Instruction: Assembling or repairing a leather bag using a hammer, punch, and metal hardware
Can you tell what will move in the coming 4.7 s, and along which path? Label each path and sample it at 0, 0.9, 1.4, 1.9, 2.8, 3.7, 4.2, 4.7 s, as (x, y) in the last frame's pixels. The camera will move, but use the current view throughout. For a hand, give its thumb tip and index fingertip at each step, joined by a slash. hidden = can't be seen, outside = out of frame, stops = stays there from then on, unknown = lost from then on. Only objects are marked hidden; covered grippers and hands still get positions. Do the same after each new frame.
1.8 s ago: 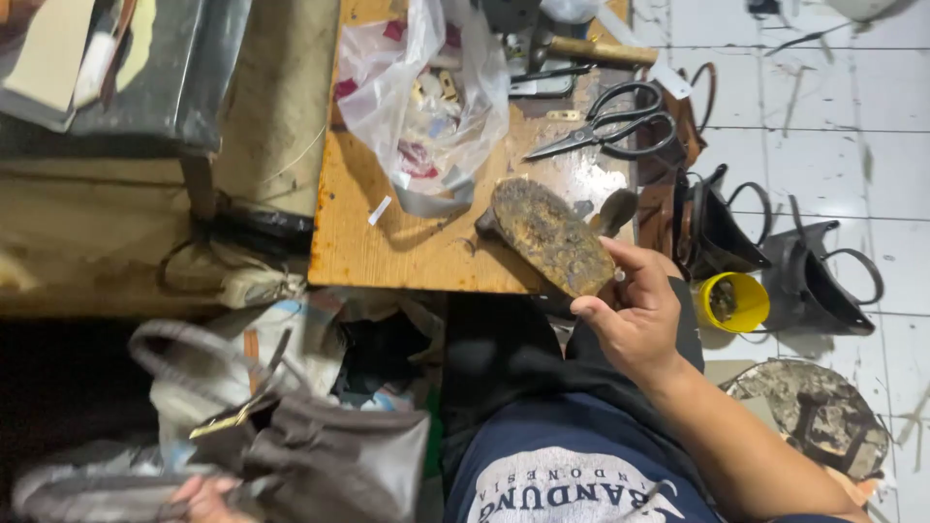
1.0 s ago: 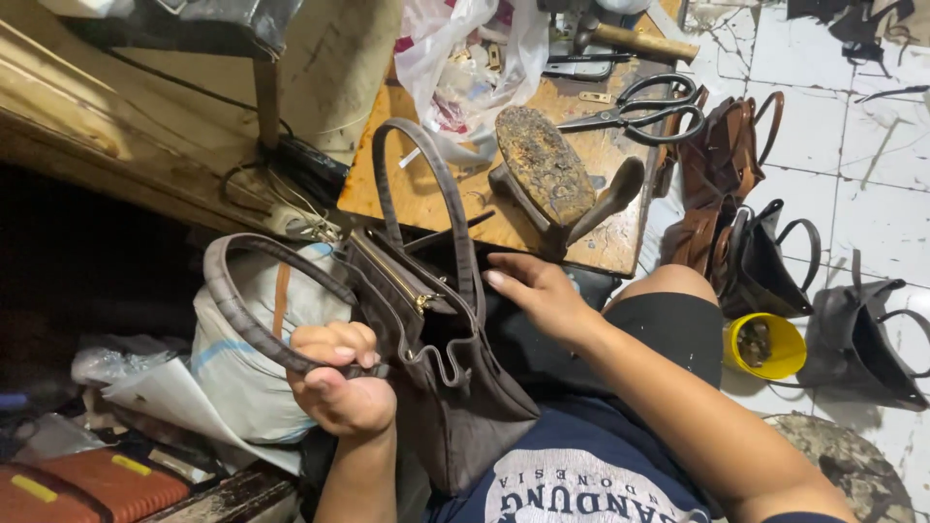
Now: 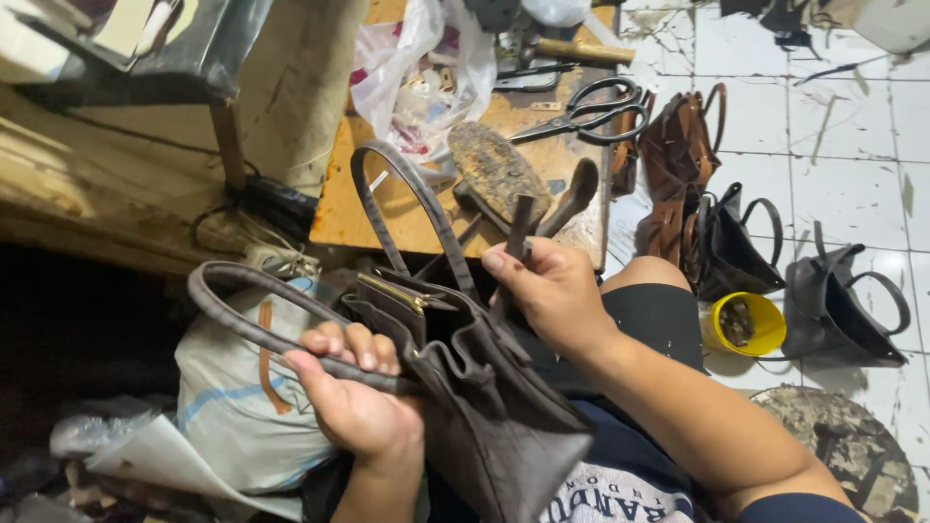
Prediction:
grey-brown leather handbag: (480, 400) (499, 360) (521, 321) (503, 311) (485, 343) (544, 361) (554, 356) (544, 346)
thin metal nail punch: hidden hidden hidden (445, 156) (446, 186) (441, 224) (467, 205) (444, 161)
small gold metal plate: hidden (534, 219) hidden hidden hidden hidden hidden (481, 152)
left hand: (288, 360)/(324, 350) (503, 222)/(520, 185) (522, 204)/(534, 181) (474, 167)/(491, 172) (467, 198)/(495, 200) (459, 232)/(474, 248) (478, 208)/(495, 218) (475, 160)/(480, 128)
right hand: (490, 258)/(487, 265) (502, 237)/(518, 266) (515, 249)/(513, 245) (513, 243)/(503, 232) (518, 233)/(515, 269) (525, 248)/(518, 279) (534, 253)/(551, 277) (532, 254)/(548, 273)

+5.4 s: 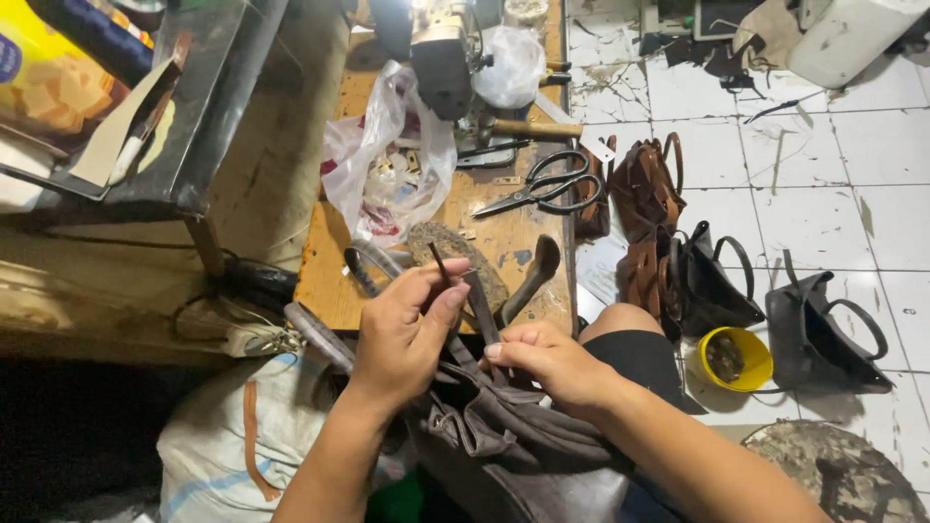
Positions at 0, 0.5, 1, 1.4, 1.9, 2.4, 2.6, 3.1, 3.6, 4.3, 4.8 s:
grey-brown leather handbag: (516, 443) (508, 435) (512, 455) (496, 447) (491, 439) (491, 434) (495, 427) (479, 404) (471, 403) (476, 427) (488, 428)
wooden-handled ball-peen hammer: (523, 129) (523, 129) (523, 129) (523, 129) (523, 129) (523, 129) (523, 129) (523, 129) (504, 133) (654, 265) (646, 468)
small gold metal plate: (451, 277) (471, 275) (457, 294) (462, 279) hidden hidden hidden hidden hidden hidden hidden
left hand: (462, 292)/(463, 260) (458, 298)/(459, 293) (444, 290)/(441, 260) (455, 282)/(461, 265) (458, 278)/(466, 259) (462, 276)/(472, 263) (461, 276)/(471, 268) (453, 278)/(464, 271) (451, 276)/(463, 272) (456, 284)/(465, 272) (457, 282)/(466, 270)
right hand: (489, 350)/(515, 371) (489, 355)/(505, 377) (489, 361)/(506, 379) (489, 362)/(500, 379) (488, 357)/(498, 376) (491, 354)/(497, 370) (500, 346)/(506, 361) (535, 161)/(545, 159) (526, 147)/(533, 148) (649, 292)/(647, 281) (674, 488)/(697, 493)

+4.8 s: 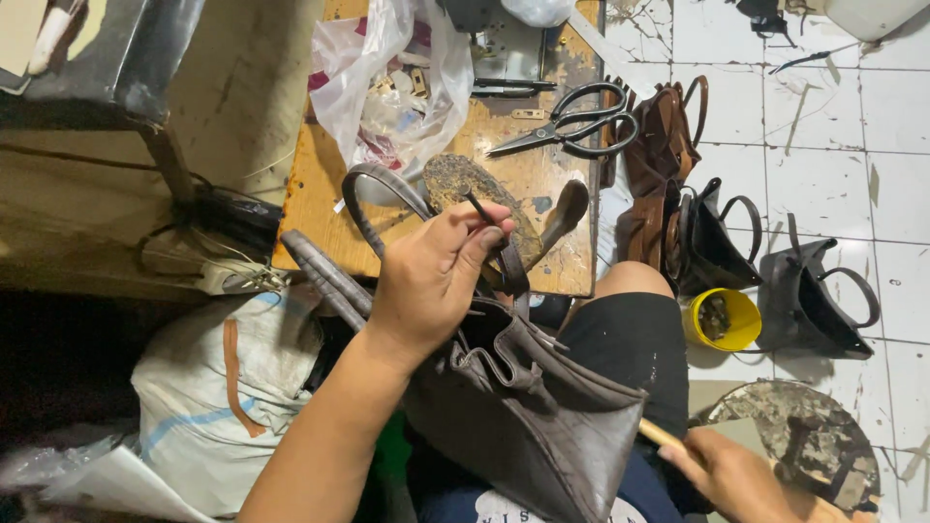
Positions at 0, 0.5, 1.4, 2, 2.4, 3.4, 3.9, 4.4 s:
grey-brown leather handbag: (523, 407) (509, 394) (482, 375) (485, 377) (491, 381) (514, 383) (509, 403) (509, 399)
wooden-handled ball-peen hammer: (657, 434) (648, 449) (648, 449) (648, 449) (682, 424) (722, 393) (708, 225) (611, 253)
thin metal nail punch: (482, 212) (483, 215) (480, 212) (489, 216) (491, 216) (503, 220) (516, 227) hidden
left hand: (493, 232)/(504, 218) (491, 233)/(500, 220) (489, 230)/(500, 217) (494, 233)/(506, 218) (496, 234)/(508, 217) (501, 245)/(514, 222) stops
right hand: (671, 449)/(692, 453) (656, 410)/(685, 416) (506, 391)/(532, 316) (504, 396)/(530, 318) (507, 394)/(537, 322) (706, 431)/(721, 419) (704, 320)/(727, 243) (690, 332)/(703, 258)

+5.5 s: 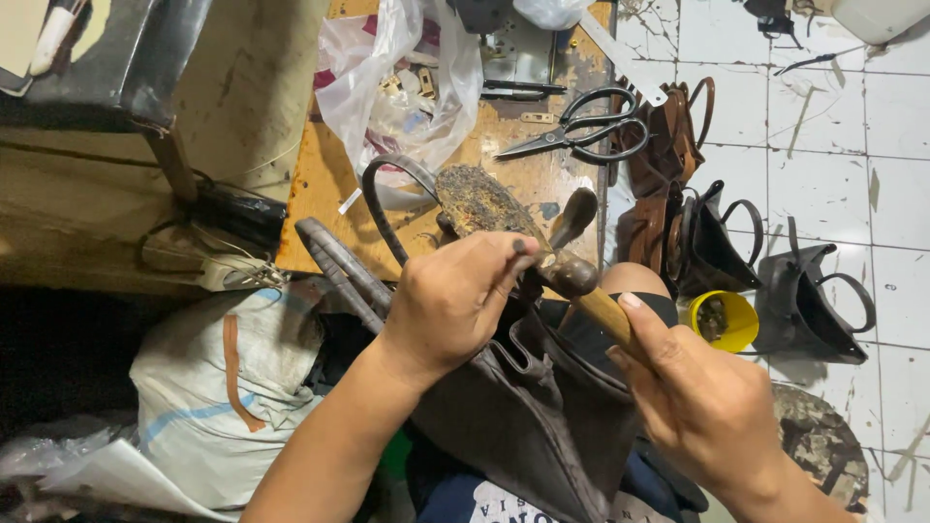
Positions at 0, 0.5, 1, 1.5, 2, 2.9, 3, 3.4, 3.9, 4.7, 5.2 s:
grey-brown leather handbag: (523, 407) (519, 402) (519, 398) (521, 396) (522, 394) (522, 402) (525, 405) (527, 412) (530, 416) (541, 401) (545, 394)
wooden-handled ball-peen hammer: (599, 305) (599, 304) (600, 305) (602, 305) (602, 304) (607, 297) (619, 289) (628, 295) (621, 307) (614, 321) (612, 319)
thin metal nail punch: (519, 248) (475, 242) (480, 233) (484, 233) (486, 236) (503, 247) (508, 250) (500, 247) (490, 243) (484, 278) (483, 260)
left hand: (522, 263)/(531, 248) (491, 250)/(505, 243) (496, 252)/(510, 243) (500, 252)/(513, 242) (501, 254)/(513, 244) (509, 262)/(520, 247) (511, 264)/(524, 248) (509, 266)/(514, 263) (509, 264)/(508, 249) (512, 285)/(522, 266) (509, 269)/(519, 261)
right hand: (624, 360)/(634, 305) (618, 359)/(629, 304) (617, 358)/(634, 301) (617, 360)/(633, 302) (617, 359)/(633, 303) (637, 359)/(653, 298) (653, 362)/(672, 297) (681, 367)/(703, 290) (655, 371)/(665, 308) (627, 374)/(644, 320) (627, 374)/(643, 318)

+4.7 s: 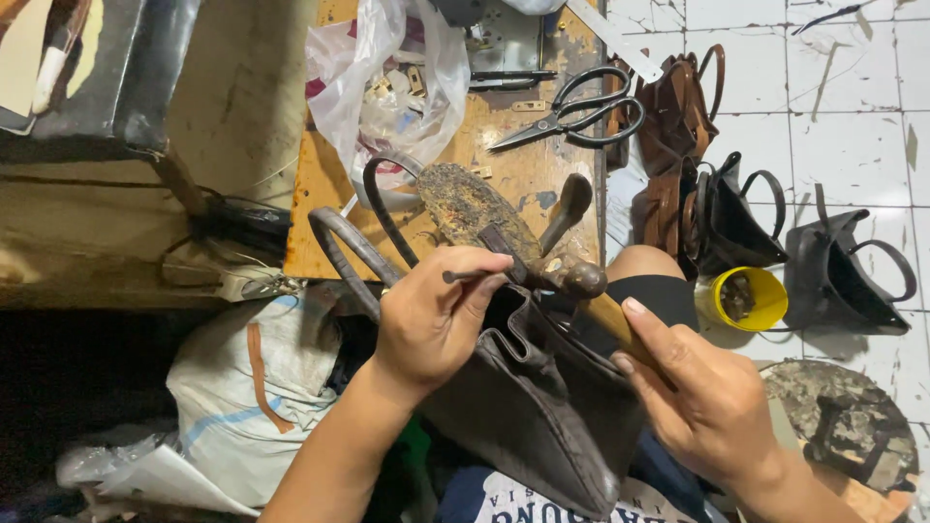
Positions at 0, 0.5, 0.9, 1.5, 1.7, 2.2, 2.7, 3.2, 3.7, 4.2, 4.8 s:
wooden-handled ball-peen hammer: (603, 309) (609, 303) (611, 301) (608, 303) (609, 306) (652, 352) (617, 346) (604, 315) (583, 317) (590, 314) (595, 303)
thin metal nail punch: (464, 276) (463, 258) (470, 257) (482, 255) (489, 256) (502, 263) (516, 271) (478, 261) (457, 259) (469, 265) (470, 260)
left hand: (491, 282)/(501, 262) (489, 266)/(499, 257) (492, 265)/(501, 253) (495, 267)/(503, 252) (499, 267)/(509, 253) (504, 276)/(517, 269) (508, 274)/(524, 260) (496, 272)/(498, 265) (489, 275)/(493, 260) (494, 272)/(499, 256) (493, 269)/(501, 255)
right hand: (623, 362)/(634, 307) (623, 363)/(634, 305) (623, 363)/(635, 306) (625, 363)/(634, 307) (628, 363)/(635, 305) (696, 355)/(737, 285) (672, 361)/(679, 298) (630, 361)/(638, 305) (617, 358)/(617, 308) (613, 358)/(621, 305) (615, 357)/(623, 302)

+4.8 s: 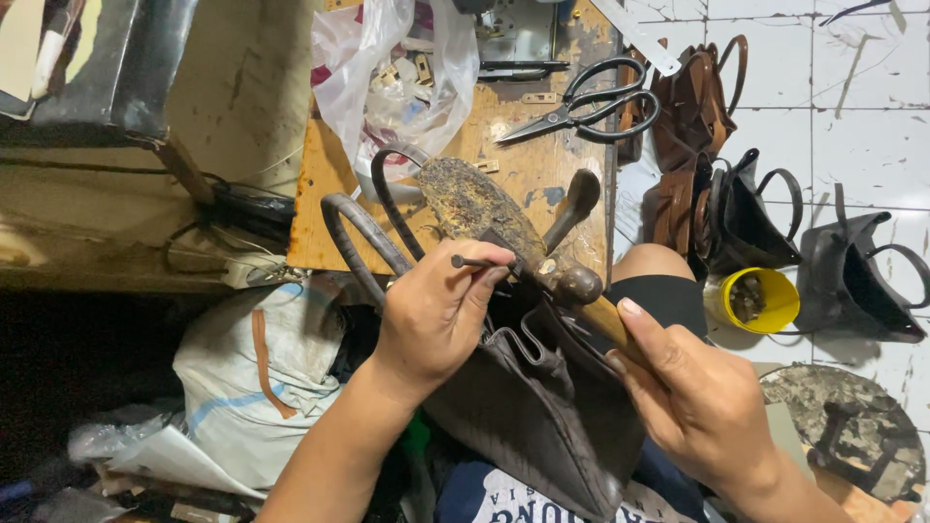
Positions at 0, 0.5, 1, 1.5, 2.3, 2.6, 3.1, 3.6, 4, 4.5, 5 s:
grey-brown leather handbag: (530, 398) (532, 400) (533, 404) (529, 407) (525, 407) (529, 401) (527, 417) (516, 416) (491, 426) (474, 454) (476, 442)
wooden-handled ball-peen hammer: (600, 314) (601, 319) (595, 339) (637, 473) (729, 301) (665, 400) (664, 464) stops
thin metal nail punch: (472, 261) (477, 264) (495, 269) (475, 275) (443, 284) (444, 294) (449, 298) (450, 287) (411, 297) (337, 256) (358, 281)
small gold metal plate: hidden hidden hidden hidden hidden hidden hidden hidden (471, 303) (406, 270) (420, 305)
left hand: (495, 272)/(505, 258) (495, 273)/(506, 257) (500, 274)/(513, 259) (501, 280)/(528, 264) (476, 287)/(477, 274) (476, 293)/(480, 278) (478, 297)/(481, 281) (472, 289)/(477, 280) (442, 304)/(454, 292) (373, 269)/(374, 247) (408, 309)/(407, 291)
right hand: (619, 363)/(629, 308) (620, 363)/(628, 309) (630, 363)/(639, 303) (699, 395)/(716, 324) (733, 339)/(731, 315) (690, 417)/(686, 431) (668, 395)/(691, 399) (573, 311)/(550, 307) (531, 321)/(527, 340) (498, 347)/(508, 371) (489, 354)/(486, 361)

